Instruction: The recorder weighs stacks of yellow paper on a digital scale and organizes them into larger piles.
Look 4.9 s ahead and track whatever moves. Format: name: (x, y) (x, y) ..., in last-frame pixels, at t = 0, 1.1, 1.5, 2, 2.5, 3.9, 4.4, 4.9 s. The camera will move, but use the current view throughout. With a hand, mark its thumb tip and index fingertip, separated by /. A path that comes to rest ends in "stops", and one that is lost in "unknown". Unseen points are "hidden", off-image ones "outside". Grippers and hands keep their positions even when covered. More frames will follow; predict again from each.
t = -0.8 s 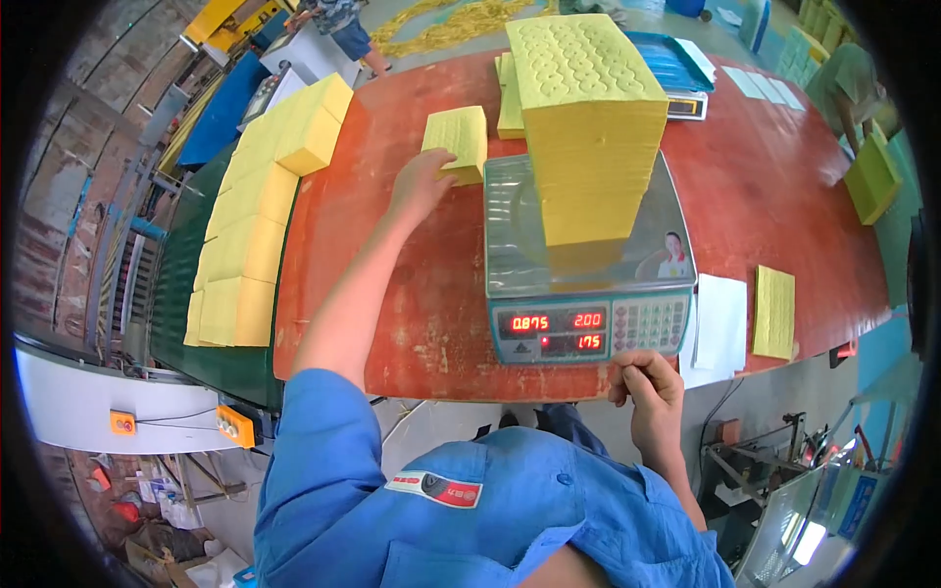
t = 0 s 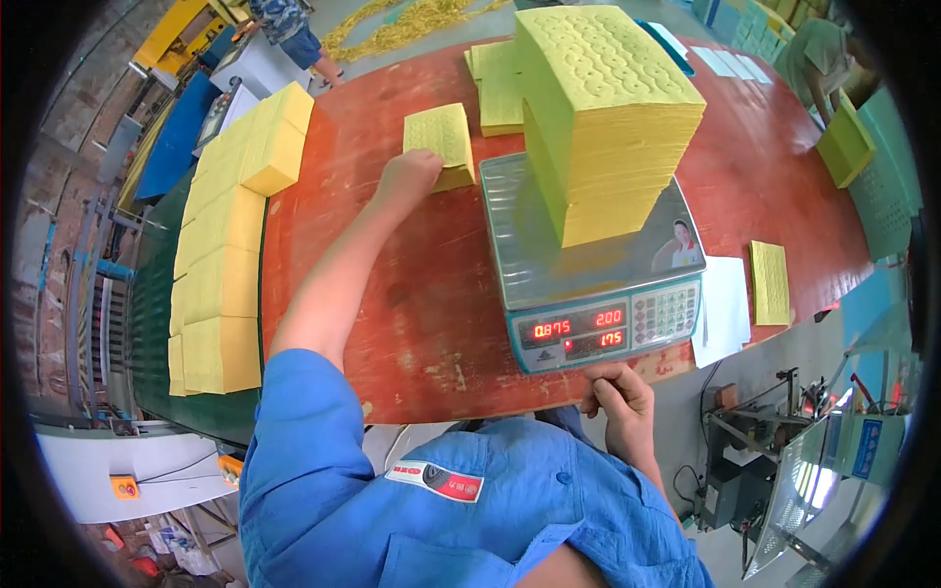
thin bunch of yellow paper sheets: (437, 134) (417, 338) (600, 15) (590, 55) (583, 53) (596, 49) hidden hidden
left hand: (435, 172)/(432, 172) (374, 358)/(393, 348) (522, 2)/(516, 30) (538, 42)/(530, 69) (531, 46)/(511, 66) (609, 109)/(601, 71) (614, 102)/(603, 70) (467, 269)/(437, 218)
right hand: (598, 384)/(588, 376) (467, 358)/(456, 322) (659, 13)/outside (635, 55)/(636, 38) (632, 52)/(635, 40) (635, 41)/(631, 35) (689, 88)/(675, 79) (657, 350)/(645, 342)

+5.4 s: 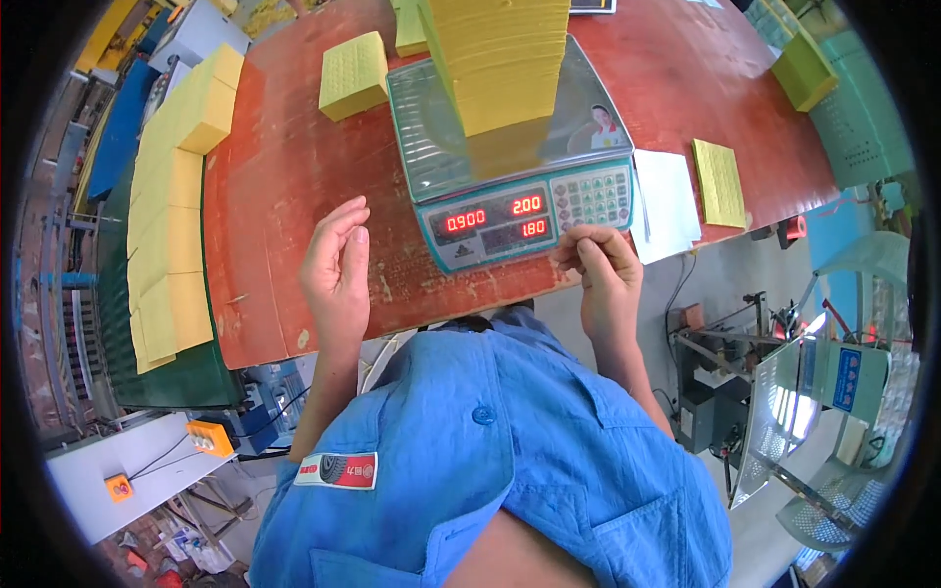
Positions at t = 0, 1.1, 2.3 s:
tall stack of yellow paper: (497, 56) (479, 27) (741, 91)
left hand: (360, 231)/(366, 214) outside (736, 66)/(733, 75)
right hand: (583, 243)/(572, 234) (548, 80)/(534, 68) (768, 139)/(750, 137)

